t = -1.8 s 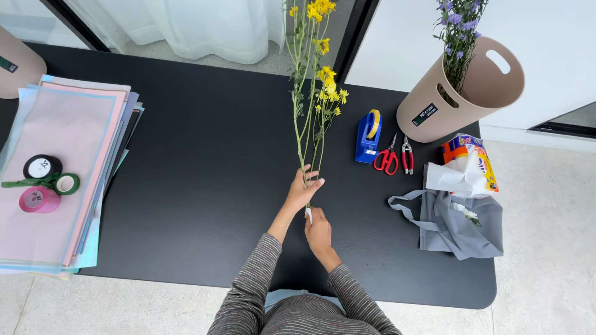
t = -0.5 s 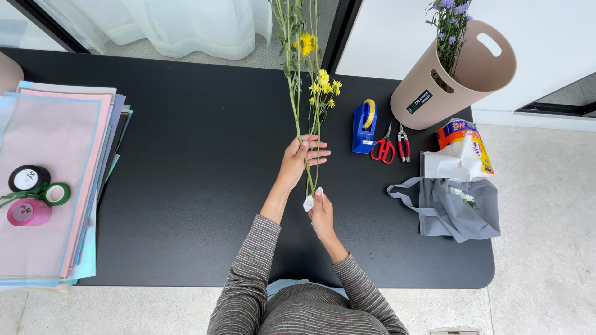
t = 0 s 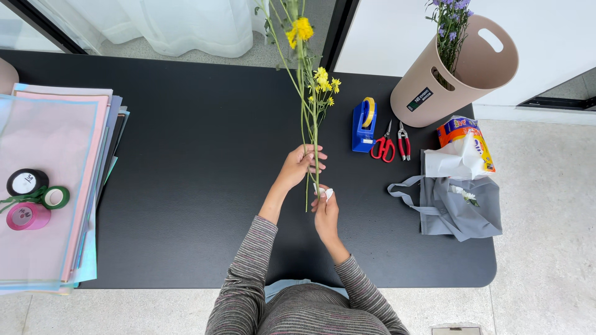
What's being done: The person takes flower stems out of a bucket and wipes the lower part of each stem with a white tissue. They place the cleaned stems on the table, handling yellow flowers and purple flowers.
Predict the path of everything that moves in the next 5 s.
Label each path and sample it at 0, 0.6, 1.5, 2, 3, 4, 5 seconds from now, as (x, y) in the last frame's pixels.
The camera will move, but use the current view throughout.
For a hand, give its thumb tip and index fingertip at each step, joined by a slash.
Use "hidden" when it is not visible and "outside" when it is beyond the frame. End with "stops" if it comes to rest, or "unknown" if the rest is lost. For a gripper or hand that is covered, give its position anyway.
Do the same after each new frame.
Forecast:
bunch of small yellow flowers: (309, 93) (310, 99) (308, 116) (313, 112) stops
yellow flower stems with large blooms: hidden hidden hidden outside (423, 4) (396, 42) (341, 100)
crumpled white tissue: (324, 194) (299, 206) (375, 194) (448, 169) hidden hidden (439, 151)
left hand: (312, 156)/(321, 145) (301, 158)/(307, 154) (323, 144)/(306, 131) (424, 63)/(418, 50) (459, 33)/(455, 32) (438, 69)/(466, 25) (394, 117)/(408, 116)
right hand: (325, 194)/(319, 188) (299, 203)/(300, 210) (377, 196)/(367, 190) (450, 162)/(440, 165) (442, 67)/(444, 58) (455, 55)/(455, 51) (437, 151)/(444, 138)

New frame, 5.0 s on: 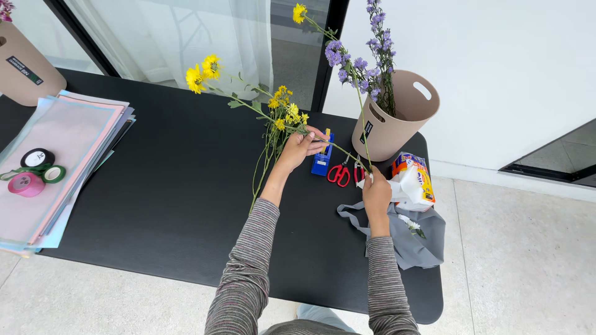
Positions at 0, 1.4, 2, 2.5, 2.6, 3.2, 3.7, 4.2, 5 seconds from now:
yellow flower stems with large blooms: (279, 121) outside outside outside outside outside outside outside outside
crumpled white tissue: (370, 178) outside outside outside outside hidden hidden outside outside
left hand: (314, 134)/(325, 134) outside outside outside outside outside outside outside outside
right hand: (367, 177)/(374, 167) outside outside outside outside outside outside outside outside

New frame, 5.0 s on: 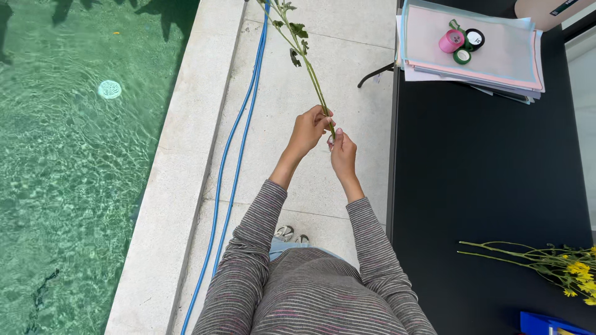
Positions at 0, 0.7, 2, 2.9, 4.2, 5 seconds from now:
yellow flower stems with large blooms: (300, 48) (315, 38) (319, 42) (321, 41) (382, 41) (552, 197)
crumpled white tissue: (332, 139) (330, 164) (334, 155) (345, 151) (347, 178) (425, 233)
left hand: (330, 120)/(332, 116) (331, 108)/(337, 102) (335, 118)/(342, 111) (342, 118)/(343, 112) (365, 104)/(372, 106) (469, 217)/(475, 218)
right hand: (340, 129)/(330, 144) (340, 134)/(326, 151) (339, 128)/(331, 144) (351, 141)/(340, 153) (352, 165)/(342, 159) (431, 229)/(427, 225)

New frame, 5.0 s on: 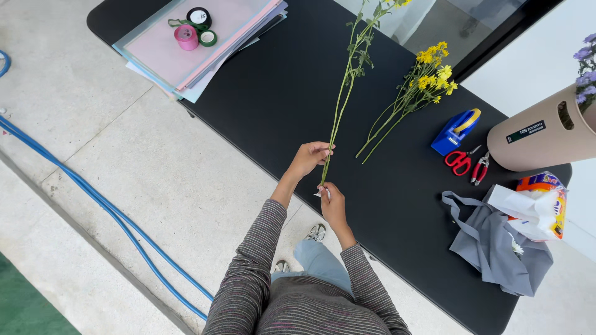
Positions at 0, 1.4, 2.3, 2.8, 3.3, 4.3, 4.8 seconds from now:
yellow flower stems with large blooms: (349, 79) (399, 108) (419, 91) stops
crumpled white tissue: (322, 193) (356, 170) (440, 175) (579, 155) (585, 140) outside (589, 98)
purple flower stem: (587, 88) (587, 88) (587, 88) (587, 88) (582, 70) outside (586, 4)
left hand: (328, 151)/(333, 145) (374, 141)/(376, 140) (439, 127)/(440, 122) (536, 109)/(533, 100) (554, 90)/(535, 95) outside (561, 97)/(547, 111)
right hand: (321, 186)/(317, 186) (358, 163)/(358, 167) (435, 170)/(432, 169) (578, 148)/(577, 141) (583, 120)/(584, 115) (594, 111)/outside (587, 95)/(591, 91)

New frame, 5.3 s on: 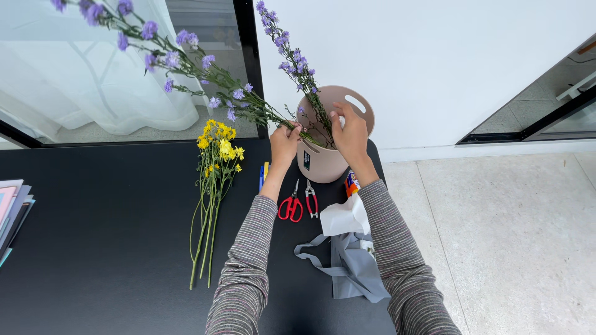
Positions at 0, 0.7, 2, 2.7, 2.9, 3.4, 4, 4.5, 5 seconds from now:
crumpled white tissue: (341, 121) (340, 153) outside outside outside outside outside outside outside
purple flower stem: (210, 79) (100, 152) outside outside outside outside outside outside outside
left hand: (299, 125)/(299, 131) (234, 144)/(236, 141) outside outside outside outside outside outside outside
right hand: (333, 115)/(333, 105) (342, 151)/(351, 137) outside outside outside outside outside outside outside

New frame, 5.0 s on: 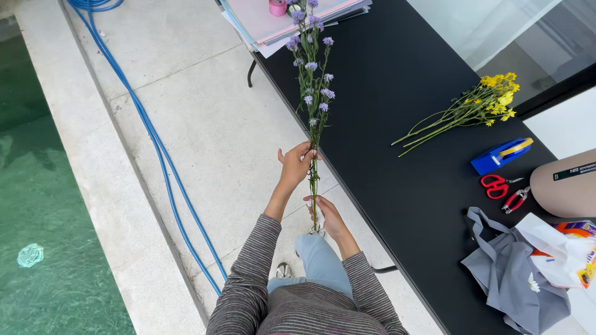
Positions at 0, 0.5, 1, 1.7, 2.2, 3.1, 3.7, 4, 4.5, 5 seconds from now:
crumpled white tissue: (319, 216) (374, 173) (389, 148) (388, 138) (403, 138) outside outside outside hidden hidden
purple flower stem: (313, 102) (414, 99) (441, 111) (436, 112) (438, 108) (439, 99) stops
left hand: (316, 150)/(317, 145) (390, 139)/(385, 135) (401, 136)/(400, 131) (397, 129)/(398, 128) (402, 125)/(403, 122) outside outside outside outside outside
right hand: (319, 195)/(307, 195) (368, 169)/(365, 168) (389, 143)/(388, 141) (386, 135)/(386, 134) (406, 129)/(400, 136) outside outside outside outside outside

